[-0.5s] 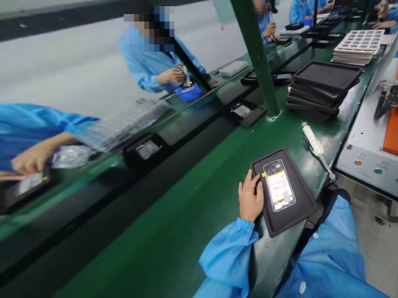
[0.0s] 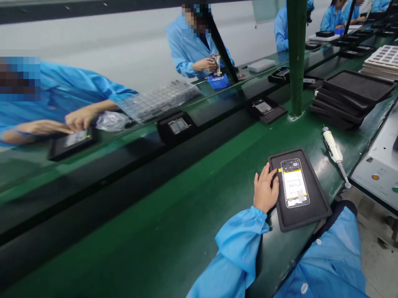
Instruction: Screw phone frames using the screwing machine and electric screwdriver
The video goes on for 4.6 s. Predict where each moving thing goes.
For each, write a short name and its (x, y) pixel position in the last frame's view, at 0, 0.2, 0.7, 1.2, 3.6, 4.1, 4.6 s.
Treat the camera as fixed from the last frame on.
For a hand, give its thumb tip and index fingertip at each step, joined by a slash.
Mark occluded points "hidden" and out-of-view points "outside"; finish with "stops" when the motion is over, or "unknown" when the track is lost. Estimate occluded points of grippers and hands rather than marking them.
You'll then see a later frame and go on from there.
phone frame with white battery: (295, 183) (295, 183) (295, 181) (278, 185) (249, 113) hidden hidden
black foam tray: (299, 189) (299, 189) (299, 189) (299, 192) (249, 115) hidden hidden
left hand: (275, 179)/(277, 170) (274, 180)/(277, 170) (308, 180)/(293, 164) (281, 178)/(276, 157) (259, 134)/(258, 129) unknown

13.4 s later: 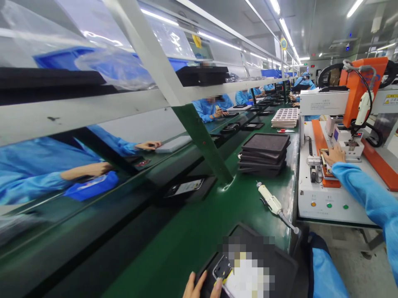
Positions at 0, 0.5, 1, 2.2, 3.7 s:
phone frame with white battery: hidden (248, 278) (248, 278) (248, 278) (250, 264)
right hand: (323, 151)/(328, 152) (350, 207)/(358, 212) (349, 211)/(362, 217) unknown

